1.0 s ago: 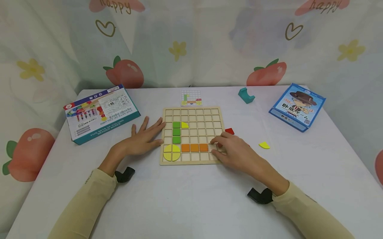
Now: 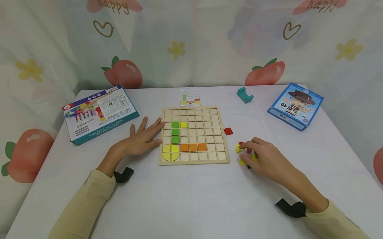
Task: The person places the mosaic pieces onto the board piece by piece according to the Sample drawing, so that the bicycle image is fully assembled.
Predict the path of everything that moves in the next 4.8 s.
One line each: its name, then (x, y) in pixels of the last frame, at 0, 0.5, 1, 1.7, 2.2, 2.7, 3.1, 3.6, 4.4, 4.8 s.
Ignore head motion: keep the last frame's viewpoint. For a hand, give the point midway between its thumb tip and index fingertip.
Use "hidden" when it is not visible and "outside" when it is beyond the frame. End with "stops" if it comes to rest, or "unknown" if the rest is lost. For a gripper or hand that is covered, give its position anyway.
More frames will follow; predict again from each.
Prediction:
blue semicircle tile: (249, 167) (249, 167) (250, 164) (250, 165) (248, 168) (248, 168) (249, 168) (243, 166) (217, 159) (205, 157)
right hand: (245, 154) (255, 163) (255, 167) (255, 168) (255, 170) (253, 171) (254, 170) (248, 169) (223, 162) (211, 160)

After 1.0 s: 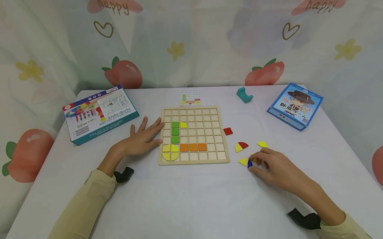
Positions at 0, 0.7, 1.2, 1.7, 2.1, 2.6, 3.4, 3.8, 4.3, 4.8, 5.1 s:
blue semicircle tile: (250, 164) (250, 164) (248, 167) (248, 168) (248, 168) (242, 166) (217, 159) (205, 156) (195, 156) stops
right hand: (254, 166) (255, 168) (254, 169) (253, 170) (253, 170) (248, 169) (223, 162) (211, 160) (201, 159) stops

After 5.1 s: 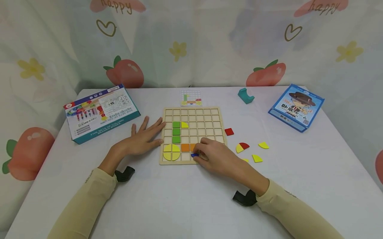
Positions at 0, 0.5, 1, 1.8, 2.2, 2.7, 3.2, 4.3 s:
right hand: (200, 158) (201, 158) (201, 157) (222, 151) (238, 149) (246, 150) stops

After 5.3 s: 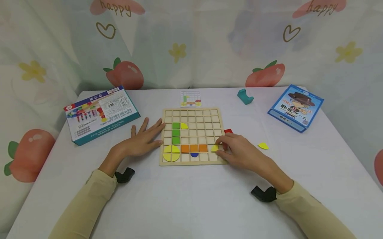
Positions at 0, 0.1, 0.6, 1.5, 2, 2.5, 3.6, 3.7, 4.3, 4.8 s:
right hand: (222, 150) (222, 150) (220, 150) (221, 150) (232, 149) (242, 154) (248, 166) stops

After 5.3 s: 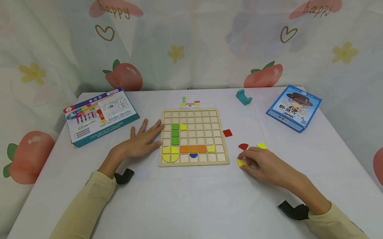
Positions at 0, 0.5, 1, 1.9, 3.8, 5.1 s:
yellow quarter-circle tile: (241, 163) (239, 159) (229, 151) (221, 148) stops
right hand: (246, 165) (243, 162) (234, 153) (225, 150) (233, 149) (262, 161)

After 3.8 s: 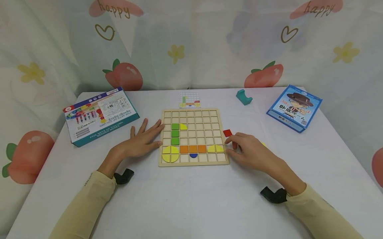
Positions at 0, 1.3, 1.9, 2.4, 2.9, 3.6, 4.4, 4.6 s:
yellow quarter-circle tile: hidden (255, 158) (252, 160) (245, 160) (245, 160) (244, 159) (240, 159) (240, 160)
right hand: (233, 149) (262, 161) (257, 163) (252, 162) (251, 161) (249, 163) stops

